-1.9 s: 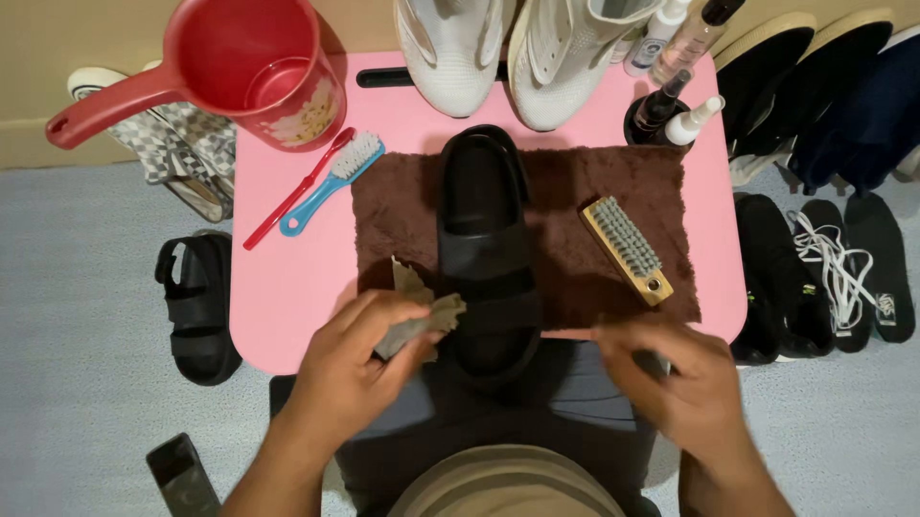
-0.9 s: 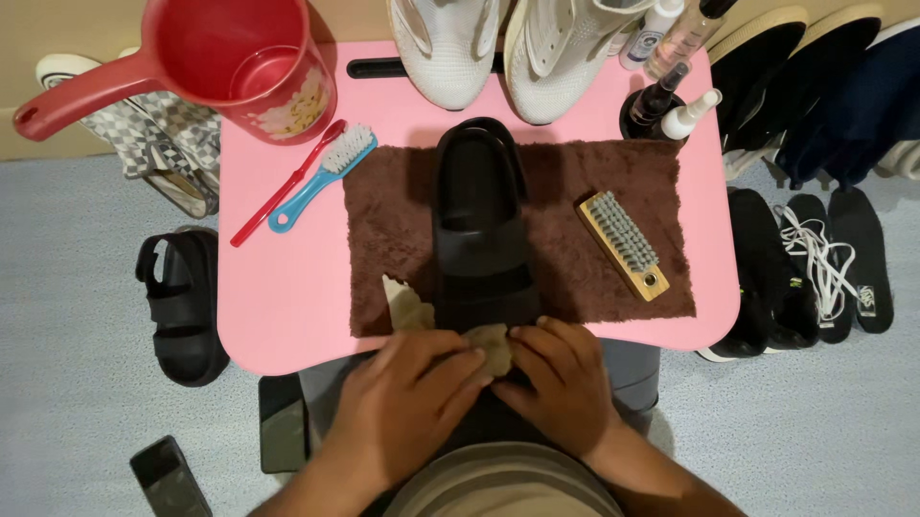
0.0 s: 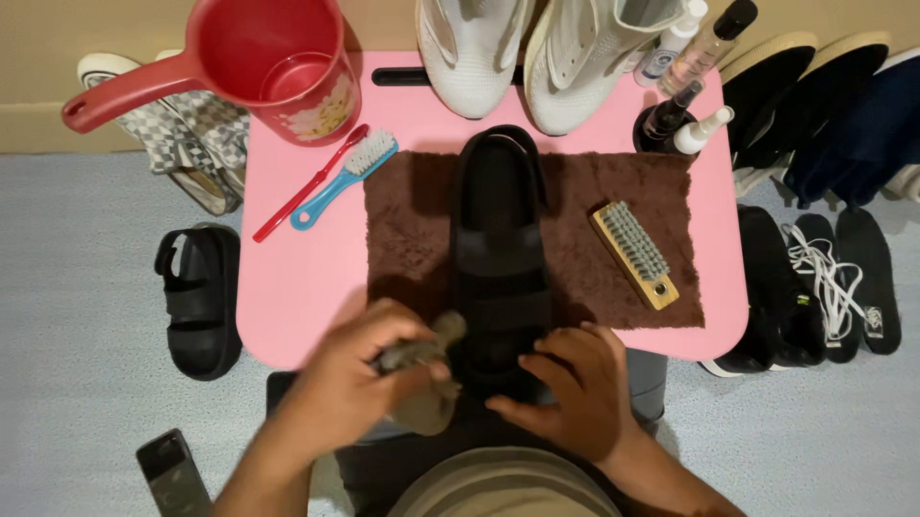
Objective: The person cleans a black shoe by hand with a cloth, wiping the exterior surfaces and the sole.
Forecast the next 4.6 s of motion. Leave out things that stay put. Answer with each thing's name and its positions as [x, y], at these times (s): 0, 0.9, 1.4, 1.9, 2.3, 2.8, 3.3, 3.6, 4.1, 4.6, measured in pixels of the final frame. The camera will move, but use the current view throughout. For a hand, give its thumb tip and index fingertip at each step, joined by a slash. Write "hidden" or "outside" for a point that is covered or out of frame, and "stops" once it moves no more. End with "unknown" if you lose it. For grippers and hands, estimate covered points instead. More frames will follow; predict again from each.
black strap sandal: [500, 261] [500, 251] [500, 252] [500, 251] [501, 253] [504, 256] [533, 270] [535, 261] [544, 273] [528, 280]
grey-beige wiping cloth: [424, 371] [482, 296] [456, 285] [464, 293] [472, 304] [406, 371] [501, 291] [544, 269] [456, 284] [437, 282]
left hand: [447, 374]/[433, 357] [473, 329]/[498, 299] [442, 316]/[472, 278] [450, 347]/[470, 298] [460, 349]/[483, 316] [393, 364]/[411, 340] [473, 349]/[485, 311] [534, 321]/[573, 300] [456, 239]/[476, 219] [412, 254]/[436, 230]
right hand: [487, 403]/[527, 363] [503, 366]/[504, 303] [499, 350]/[497, 295] [516, 381]/[497, 297] [515, 380]/[498, 296] [526, 351]/[486, 324] [603, 350]/[618, 271] [599, 339]/[617, 271] [610, 332]/[620, 266] [587, 357]/[608, 291]

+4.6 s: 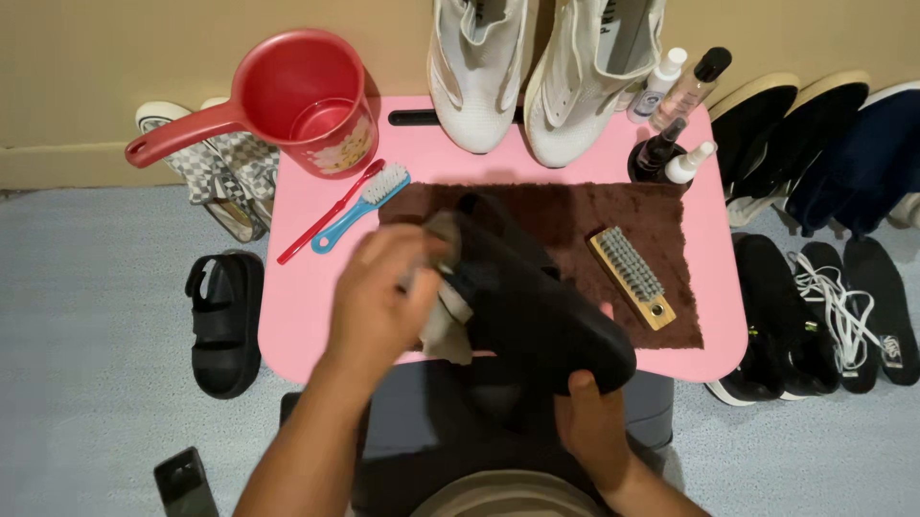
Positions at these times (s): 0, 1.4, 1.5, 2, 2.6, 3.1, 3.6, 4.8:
black strap sandal: [529, 297] [507, 293] [506, 298] [509, 305] [514, 299] [531, 300] [532, 294] [521, 299]
grey-beige wiping cloth: [444, 297] [517, 300] [539, 322] [540, 347] [532, 368] [472, 305] [508, 306] [449, 312]
left hand: [422, 271]/[443, 250] [532, 347]/[541, 330] [542, 388]/[572, 358] [535, 399]/[553, 386] [542, 430]/[566, 399] [475, 352]/[484, 328] [499, 367]/[520, 340] [456, 283]/[450, 250]
right hand: [586, 372]/[607, 311] [537, 388]/[580, 324] [528, 389]/[581, 321] [606, 403]/[576, 324] [624, 388]/[597, 313] [647, 369]/[612, 306] [642, 370]/[609, 299] [531, 368]/[578, 280]

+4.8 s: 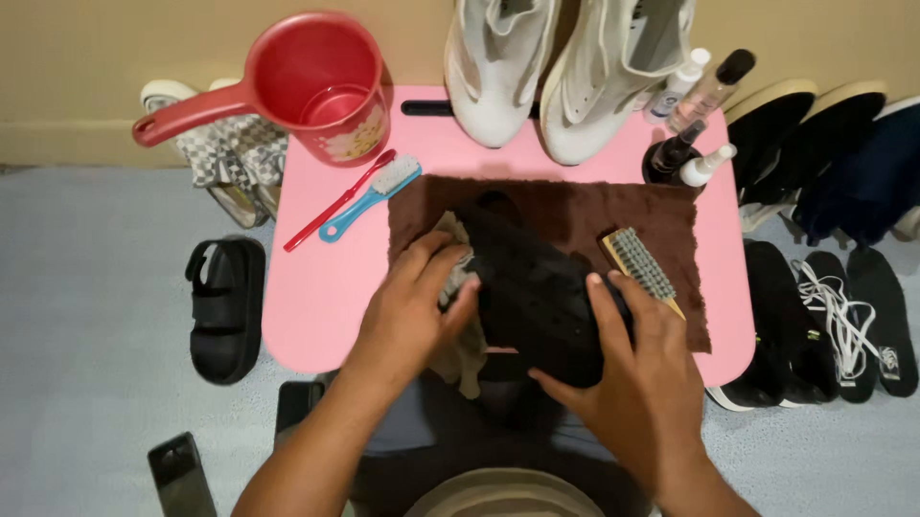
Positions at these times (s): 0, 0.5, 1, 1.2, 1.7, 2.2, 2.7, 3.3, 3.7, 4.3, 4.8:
black strap sandal: [535, 297] [531, 295] [526, 296] [528, 297] [524, 297] stops
grey-beige wiping cloth: [461, 309] [470, 317] [449, 314] [450, 317] [454, 307] [464, 300] [528, 404] [469, 270] [526, 327] [559, 363] [540, 301]
left hand: [469, 279]/[464, 245] [475, 287]/[506, 260] [431, 251]/[446, 222] [430, 257]/[439, 231] [441, 294]/[449, 264] [488, 338]/[485, 314] [514, 381]/[540, 369] [487, 303]/[490, 286] [550, 384]/[558, 356] [579, 409]/[591, 390] [517, 355]/[555, 328]
right hand: [541, 368]/[595, 280] [542, 370]/[593, 286] [540, 374]/[591, 288] [539, 374]/[591, 288] [540, 375]/[590, 287] [539, 377]/[588, 290] [536, 383]/[589, 289] [535, 377]/[585, 294] [550, 366]/[586, 295] [605, 394]/[596, 308] [546, 396]/[595, 308]

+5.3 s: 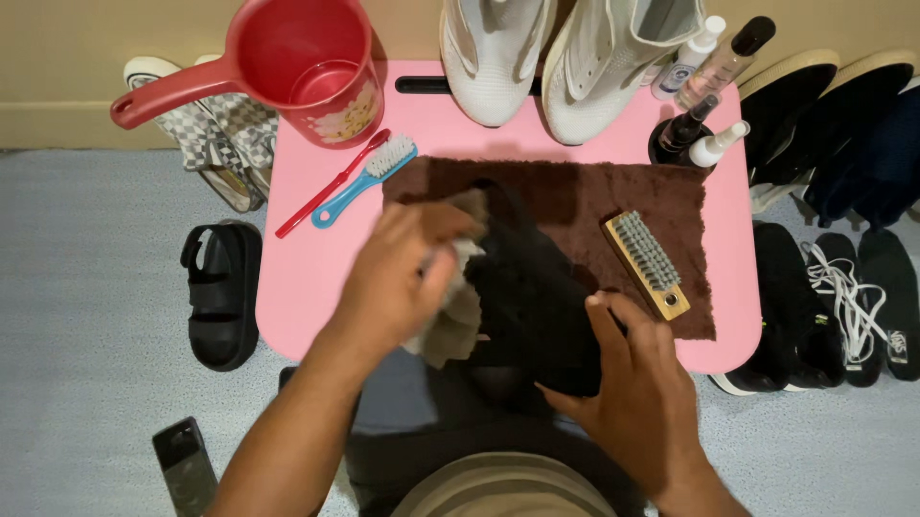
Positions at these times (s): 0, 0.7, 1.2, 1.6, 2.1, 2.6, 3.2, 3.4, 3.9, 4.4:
black strap sandal: [526, 292] [528, 293] [527, 290] [519, 286] [480, 287] [522, 325] [509, 313] [516, 274] [514, 268] [518, 275]
grey-beige wiping cloth: [453, 297] [443, 300] [456, 305] [507, 316] [456, 400] [409, 404] [346, 335] [343, 316] [523, 272] [424, 296]
left hand: [447, 255]/[471, 232] [442, 226]/[461, 199] [432, 284]/[444, 249] [510, 357]/[524, 326] [504, 391]/[491, 345] [442, 449]/[408, 396] [384, 345]/[356, 304] [350, 279]/[316, 257] [496, 308]/[531, 280] [395, 252]/[420, 215]
right hand: [544, 382]/[594, 303] [543, 381]/[599, 297] [541, 389]/[604, 295] [533, 393]/[602, 301] [491, 418]/[583, 320] [556, 383]/[589, 323] [562, 372]/[609, 304] [541, 335]/[593, 287] [548, 336]/[583, 288] [536, 327]/[593, 273]

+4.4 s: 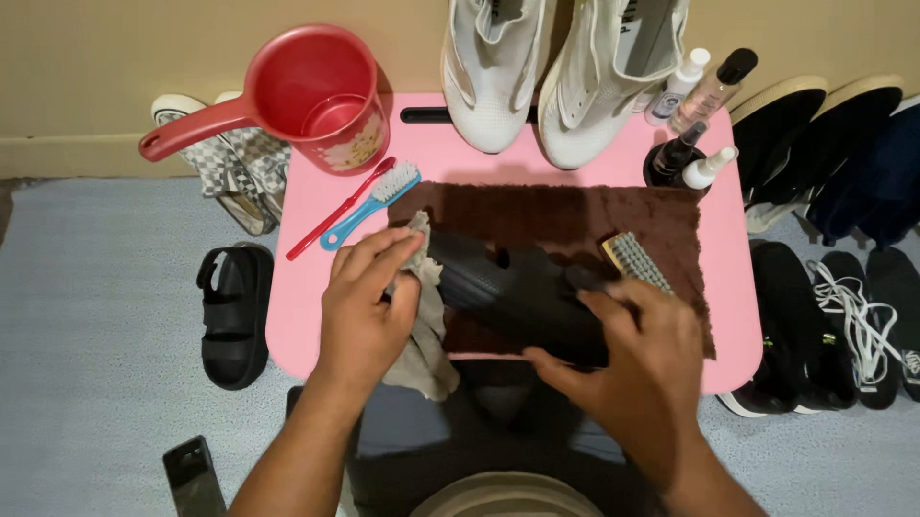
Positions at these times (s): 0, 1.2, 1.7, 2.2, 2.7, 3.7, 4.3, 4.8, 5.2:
black strap sandal: [515, 296] [506, 297] [504, 297] [501, 297] [500, 298] [498, 300] [516, 302] [517, 297] [504, 279]
grey-beige wiping cloth: [424, 316] [417, 318] [416, 320] [449, 285] [480, 278] [457, 286] [459, 300] [459, 304] [480, 273]
left hand: [397, 274]/[420, 239] [402, 270]/[428, 239] [388, 266]/[396, 232] [451, 308]/[456, 294] [464, 306]/[488, 288] [472, 333]/[480, 305] [447, 303]/[462, 270] [439, 317]/[454, 281] [492, 322]/[500, 285]
right hand: [533, 346]/[586, 293] [508, 337]/[502, 267] [509, 334]/[503, 266] [507, 338]/[502, 268] [509, 342]/[506, 273] [511, 343]/[500, 268] [559, 369]/[612, 326] [560, 379]/[595, 349] [529, 363]/[561, 333]

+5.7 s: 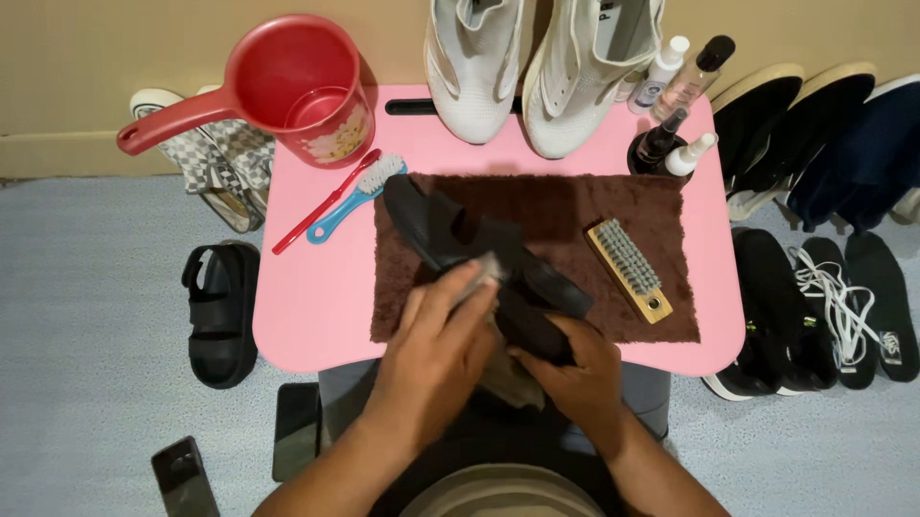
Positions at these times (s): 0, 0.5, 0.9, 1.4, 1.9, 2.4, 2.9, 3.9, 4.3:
black strap sandal: [486, 264] [482, 267] [468, 274] [467, 273] [464, 272] [466, 273] [490, 260] [482, 250] [483, 250]
grey-beige wiping cloth: [486, 284] [545, 354] [500, 304] [518, 317] [537, 322] [520, 315] [423, 343] [468, 283] [461, 301]
left hand: [484, 319]/[494, 284] [516, 381]/[545, 366] [489, 334]/[507, 301] [510, 356]/[537, 331] [512, 363]/[538, 327] [509, 361]/[524, 325] [407, 338]/[424, 312] [477, 311]/[485, 280] [443, 324]/[461, 303]
right hand: [515, 351]/[534, 317] [524, 366]/[537, 323] [535, 395]/[547, 376] [522, 337]/[514, 291] [522, 341]/[510, 297] [519, 339]/[512, 296] [523, 328]/[511, 305] [493, 305]/[496, 288] [497, 307]/[499, 294]

